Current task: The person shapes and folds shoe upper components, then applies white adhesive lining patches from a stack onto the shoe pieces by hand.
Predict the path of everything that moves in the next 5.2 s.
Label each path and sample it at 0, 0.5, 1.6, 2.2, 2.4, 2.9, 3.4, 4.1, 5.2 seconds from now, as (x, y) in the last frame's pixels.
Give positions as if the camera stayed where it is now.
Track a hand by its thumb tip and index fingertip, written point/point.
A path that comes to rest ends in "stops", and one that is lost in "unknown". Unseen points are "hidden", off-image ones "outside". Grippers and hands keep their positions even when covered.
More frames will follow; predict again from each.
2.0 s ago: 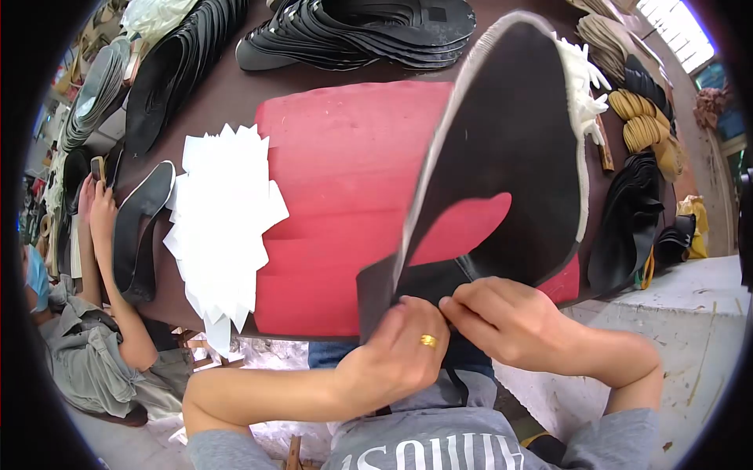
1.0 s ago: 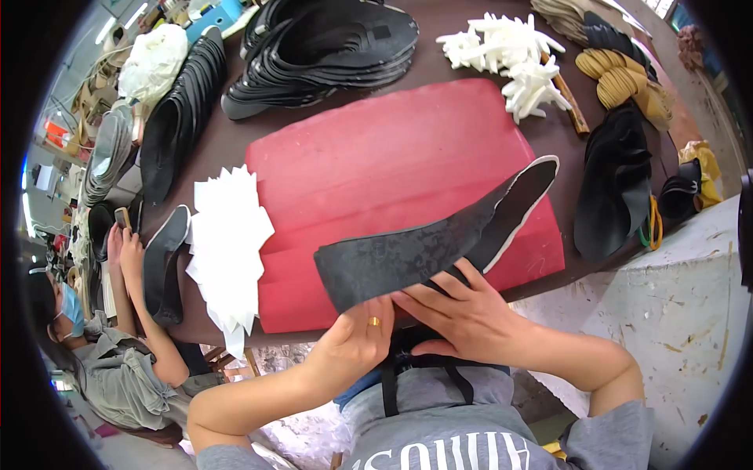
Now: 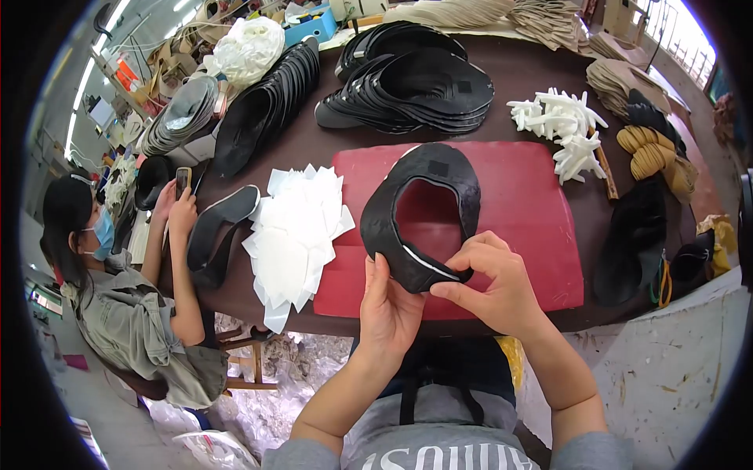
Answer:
black shoe upper with white edge: (421, 217) (421, 226) (201, 193) (215, 223) (217, 234) stops
black shoe upper with white toe lining: (426, 80) (426, 80) (426, 80) (426, 80) (426, 80) (437, 78) (468, 174) (343, 206) (343, 206)
left hand: (374, 257)/(392, 236) (369, 270)/(391, 256) (217, 249)/(209, 254) (217, 291)/(206, 261) (258, 250)/(255, 207) (407, 140)/(411, 117) (401, 293)/(418, 218) (275, 273)/(269, 248) (275, 282)/(266, 269)
right hand: (441, 295)/(448, 278) (437, 309)/(446, 294) (495, 288)/(493, 281) (466, 220)/(464, 214) (453, 121)/(448, 111) (442, 102)/(441, 100) (462, 117)/(444, 124) (291, 251)/(289, 245) (319, 255)/(311, 253)

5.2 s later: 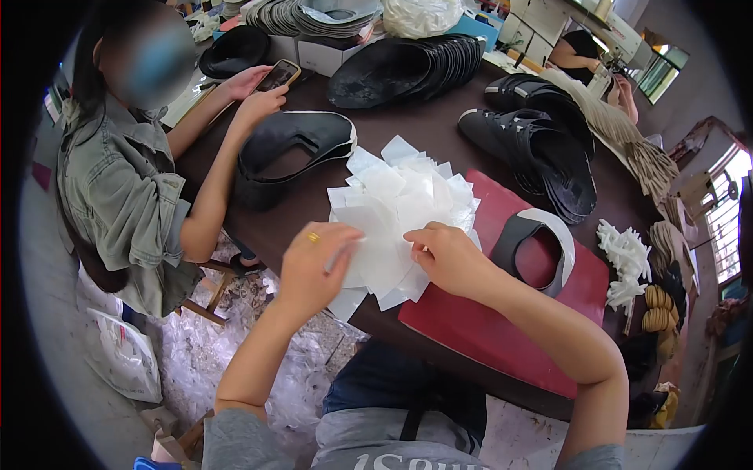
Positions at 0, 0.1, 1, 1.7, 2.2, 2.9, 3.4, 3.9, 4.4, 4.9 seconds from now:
black shoe upper with white toe lining: (533, 251) (533, 251) (533, 251) (533, 251) (533, 251) (533, 251) (542, 267) (632, 280) (652, 293) (633, 281)
white adhesive lining patch: hidden hidden (372, 248) (366, 260) (368, 254) (422, 253) (568, 309) (628, 323) (637, 314) (623, 318)
left hand: (362, 256)/(359, 235) (378, 275)/(372, 245) (369, 276)/(368, 271) (339, 241)/(345, 246) (343, 240)/(347, 246) (405, 328)/(412, 313) (511, 327)/(512, 291) (607, 316)/(622, 279) (625, 330)/(637, 296) (616, 306)/(612, 303)
right hand: (420, 252)/(409, 243) (416, 252)/(407, 247) (424, 287)/(406, 260) (393, 276)/(384, 252) (379, 295)/(372, 278) (431, 266)/(417, 256) (547, 315)/(540, 298) (641, 321)/(655, 305) (641, 316)/(655, 302) (646, 312)/(665, 293)

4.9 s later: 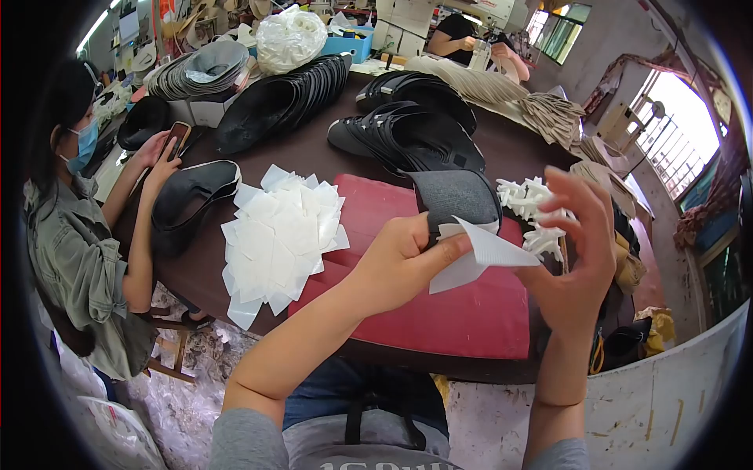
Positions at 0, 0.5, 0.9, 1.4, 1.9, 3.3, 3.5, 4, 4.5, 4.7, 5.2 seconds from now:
black shoe upper with white toe lining: (454, 209) (439, 217) (419, 217) (419, 233) (420, 208) (404, 190) (408, 199) (378, 218) (342, 226) (366, 221) (348, 235)
white adhesive lining patch: (476, 253) (458, 263) (414, 257) (436, 267) (421, 339) (435, 231) (442, 251) (423, 271) (366, 265) (373, 266) (366, 275)
left hand: (467, 244)/(468, 243) (460, 268)/(454, 270) (421, 256)/(415, 251) (409, 207)/(430, 222) (385, 150)/(416, 171) (432, 219)/(434, 220) (437, 241)/(435, 240) (429, 268)/(414, 280) (374, 268)/(373, 257) (374, 261)/(374, 252) (360, 230)/(370, 203)
right hand: (498, 237)/(509, 208) (485, 227)/(478, 211) (454, 262)/(451, 248) (455, 248)/(457, 239) (434, 320)/(438, 317) (468, 180)/(472, 139) (461, 218)/(445, 189) (431, 234)/(422, 212) (425, 236)/(417, 236) (410, 253)/(406, 247) (394, 262)/(400, 261)

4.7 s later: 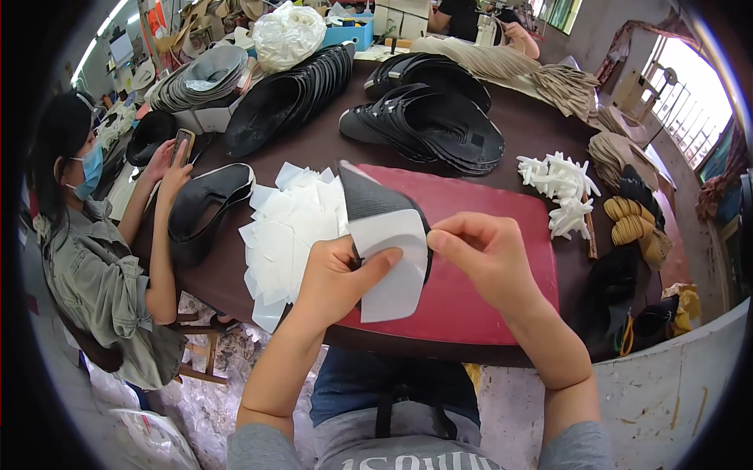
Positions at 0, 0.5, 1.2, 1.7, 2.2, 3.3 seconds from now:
black shoe upper with white toe lining: (380, 217) (363, 234) (417, 236) (427, 235) (419, 236) (401, 282)
white adhesive lining patch: (392, 263) (384, 274) (418, 260) (416, 277) (398, 282) hidden
left hand: (392, 258)/(392, 249) (374, 228)/(383, 198) (387, 262)/(385, 246) (418, 255)/(413, 247) (398, 259)/(400, 254) (441, 271)/(442, 257)
right hand: (429, 248)/(425, 241) (413, 258)/(419, 257) (465, 238)/(462, 261) (453, 247)/(443, 263) (440, 258)/(431, 267) (467, 275)/(466, 265)

